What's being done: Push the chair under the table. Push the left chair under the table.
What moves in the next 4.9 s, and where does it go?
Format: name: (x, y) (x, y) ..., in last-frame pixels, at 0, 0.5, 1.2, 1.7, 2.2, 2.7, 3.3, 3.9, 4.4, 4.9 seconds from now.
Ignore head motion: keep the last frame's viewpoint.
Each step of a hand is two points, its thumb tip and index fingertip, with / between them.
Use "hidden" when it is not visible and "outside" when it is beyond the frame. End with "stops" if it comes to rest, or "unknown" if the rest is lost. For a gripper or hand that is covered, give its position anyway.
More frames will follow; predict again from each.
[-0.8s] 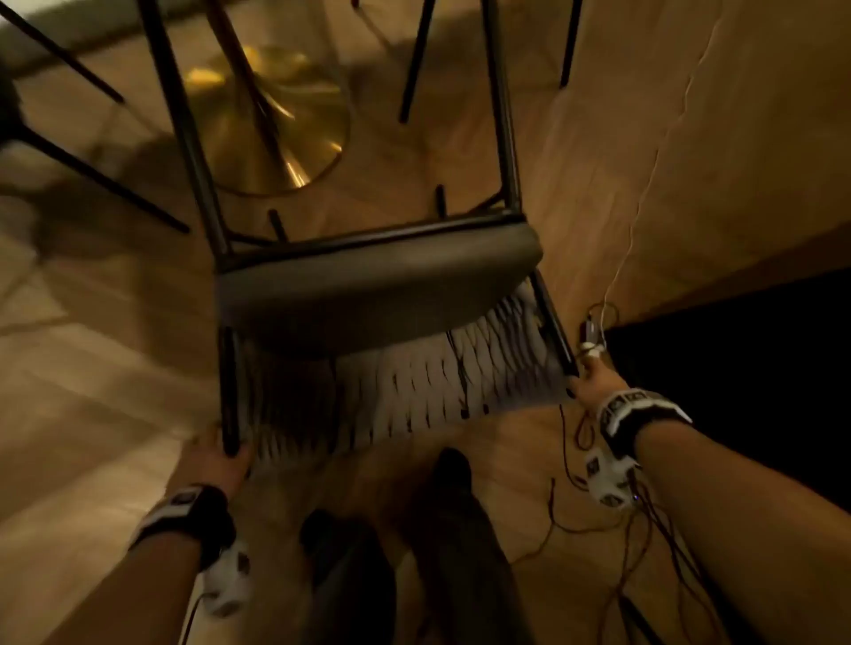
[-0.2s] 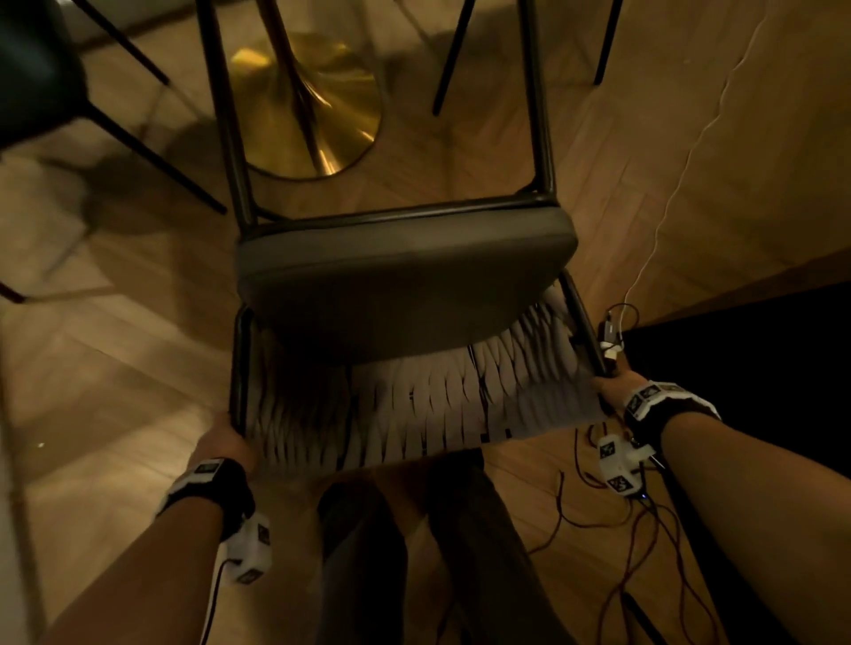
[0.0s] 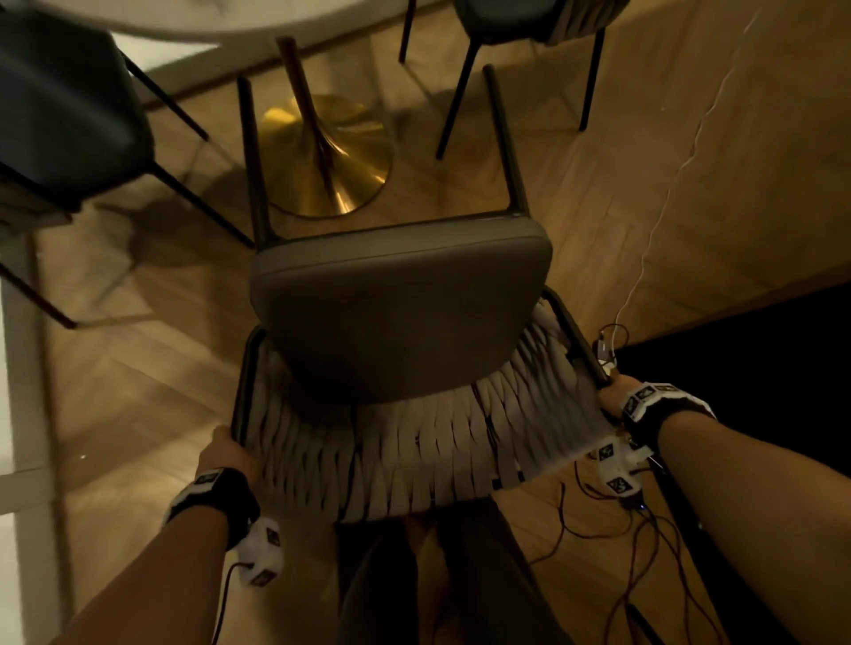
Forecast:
woven chair with grey seat: (406, 339) (385, 314) (375, 255) (376, 240) (376, 269) (375, 270) (362, 223) (349, 197) (350, 208) (350, 208)
left hand: (252, 452)/(234, 445) (164, 373)/(133, 366) (206, 363)/(141, 342) (251, 378)/(158, 342) (245, 372)/(155, 336) (352, 423)/(335, 388) (328, 327)/(323, 303) (310, 275)/(306, 250) unknown
right hand: (582, 391)/(602, 397) (593, 280)/(620, 301) (544, 332)/(590, 318) (534, 306)/(565, 289) (536, 283)/(559, 269) (465, 399)/(452, 362) (449, 298)/(430, 262) (429, 242)/(414, 208) unknown

